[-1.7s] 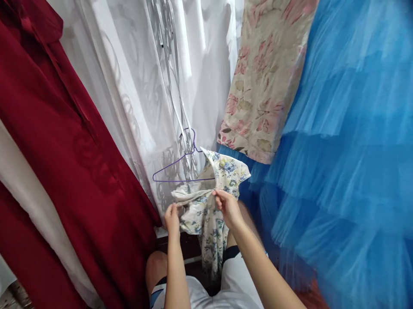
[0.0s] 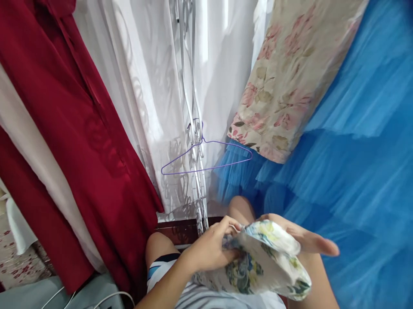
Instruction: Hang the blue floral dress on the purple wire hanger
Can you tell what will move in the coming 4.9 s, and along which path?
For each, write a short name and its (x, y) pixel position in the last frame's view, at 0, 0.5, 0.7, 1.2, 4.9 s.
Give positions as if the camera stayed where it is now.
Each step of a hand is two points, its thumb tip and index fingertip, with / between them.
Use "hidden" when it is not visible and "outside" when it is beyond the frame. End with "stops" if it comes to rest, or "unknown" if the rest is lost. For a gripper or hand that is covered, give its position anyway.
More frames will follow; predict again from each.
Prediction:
blue floral dress: (258, 262) (221, 220) (204, 204) (197, 202) (186, 199)
left hand: (240, 256)/(243, 233) (189, 220)/(182, 224) (169, 190)/(171, 189) (175, 167)/(176, 171) (162, 207)/(171, 199)
right hand: (322, 239)/(286, 246) (255, 182)/(259, 190) (223, 173)/(220, 165) (212, 176)/(213, 177) (202, 211)/(201, 205)

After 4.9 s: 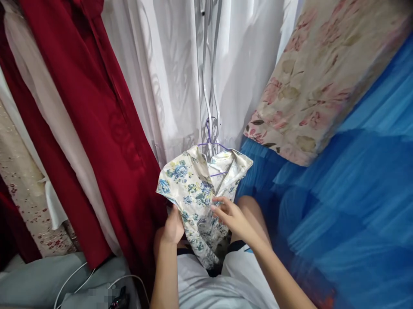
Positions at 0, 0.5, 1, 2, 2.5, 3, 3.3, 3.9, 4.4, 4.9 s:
blue floral dress: (201, 196) (205, 192) (206, 192) (212, 190) (213, 196) (206, 189) (215, 201) (223, 235) (245, 199) (225, 198)
left hand: (178, 201)/(186, 194) (196, 204)/(187, 191) (198, 205)/(194, 194) (220, 223)/(224, 225) (205, 175)/(205, 162) (163, 147)/(166, 148) (170, 179)/(172, 182) (228, 205)/(230, 199) (219, 196)/(217, 200) (184, 200)/(181, 204)
right hand: (217, 208)/(216, 203) (211, 202)/(213, 205) (211, 201)/(213, 205) (215, 176)/(224, 182) (215, 159)/(224, 167) (207, 180)/(213, 185) (207, 194)/(212, 199) (224, 214)/(223, 216) (250, 152)/(251, 153) (233, 155)/(234, 158)

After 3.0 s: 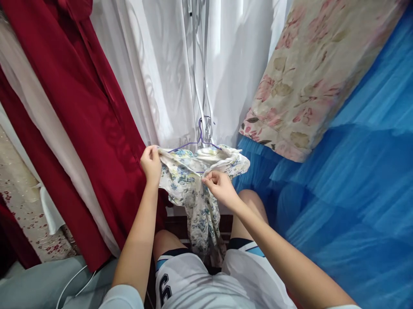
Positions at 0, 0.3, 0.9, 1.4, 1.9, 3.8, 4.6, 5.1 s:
blue floral dress: (200, 189) (210, 200) (217, 234) (239, 197) (220, 197) (170, 248) (208, 193) (206, 191)
purple wire hanger: (201, 144) (201, 144) (201, 144) (201, 144) (201, 144) (165, 195) (219, 139) (213, 143)
left hand: (157, 148)/(160, 149) (165, 180)/(168, 183) (222, 204)/(224, 198) (213, 195)/(211, 200) (180, 200)/(177, 204) (181, 165)/(182, 172) unknown
right hand: (201, 180)/(207, 185) (202, 194)/(207, 199) (218, 214)/(217, 216) (243, 151)/(245, 151) (226, 154)/(228, 156) (226, 214)/(212, 189) (247, 166)/(256, 146) (242, 168)/(250, 147)

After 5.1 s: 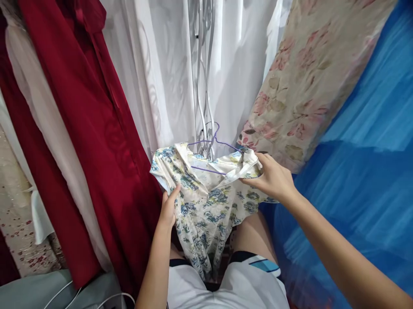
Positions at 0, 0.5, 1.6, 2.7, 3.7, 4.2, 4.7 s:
blue floral dress: (206, 199) (209, 208) (221, 202) (216, 200) (216, 199) (236, 223) (223, 251)
purple wire hanger: (214, 152) (214, 161) stops
left hand: (179, 187)/(175, 184) (181, 211)/(178, 205) (217, 230)/(217, 224) (223, 234)/(223, 232) (167, 175)/(166, 178) (209, 202)/(210, 202) (223, 210)/(223, 211)
right hand: (241, 177)/(248, 157) (237, 205)/(235, 201) (218, 221)/(220, 230) (220, 162)/(221, 168) (205, 196)/(212, 206) (261, 212)/(263, 216) unknown

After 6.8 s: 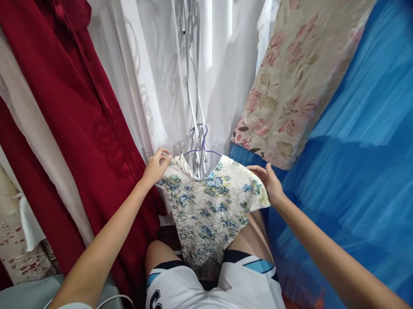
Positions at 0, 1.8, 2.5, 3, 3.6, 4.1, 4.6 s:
blue floral dress: (208, 206) (186, 204) (191, 205) (197, 202) (195, 202) (197, 203) (199, 207)
left hand: (171, 156)/(171, 154) (170, 232)/(176, 222) (178, 233)/(168, 225) (207, 237)/(207, 241) (198, 205)/(202, 199) (189, 158)/(191, 163) (152, 183)/(154, 192)
right hand: (256, 163)/(244, 173) (207, 228)/(207, 227) (208, 217)/(212, 224) (204, 196)/(208, 201) (204, 169)/(205, 171) (198, 186)/(199, 191) (206, 219)/(208, 222)

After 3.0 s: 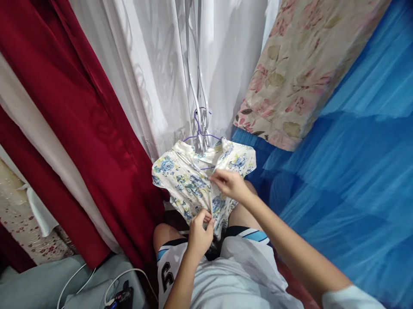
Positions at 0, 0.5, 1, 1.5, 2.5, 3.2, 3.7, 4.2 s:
blue floral dress: (203, 187) (202, 187) (203, 189) (206, 192) (249, 218) (209, 186) (211, 187) (215, 186)
left hand: (214, 219)/(214, 223) (204, 190)/(208, 184) (195, 143)/(196, 149) (157, 172)/(160, 180) (233, 229)/(228, 226) (162, 169)/(163, 168) (170, 155)/(170, 155) (163, 167)/(167, 164)
right hand: (210, 181)/(214, 186) (210, 154)/(211, 156) (203, 172)/(204, 177) (212, 203)/(214, 206) (255, 187)/(260, 189) (224, 146)/(227, 151) unknown

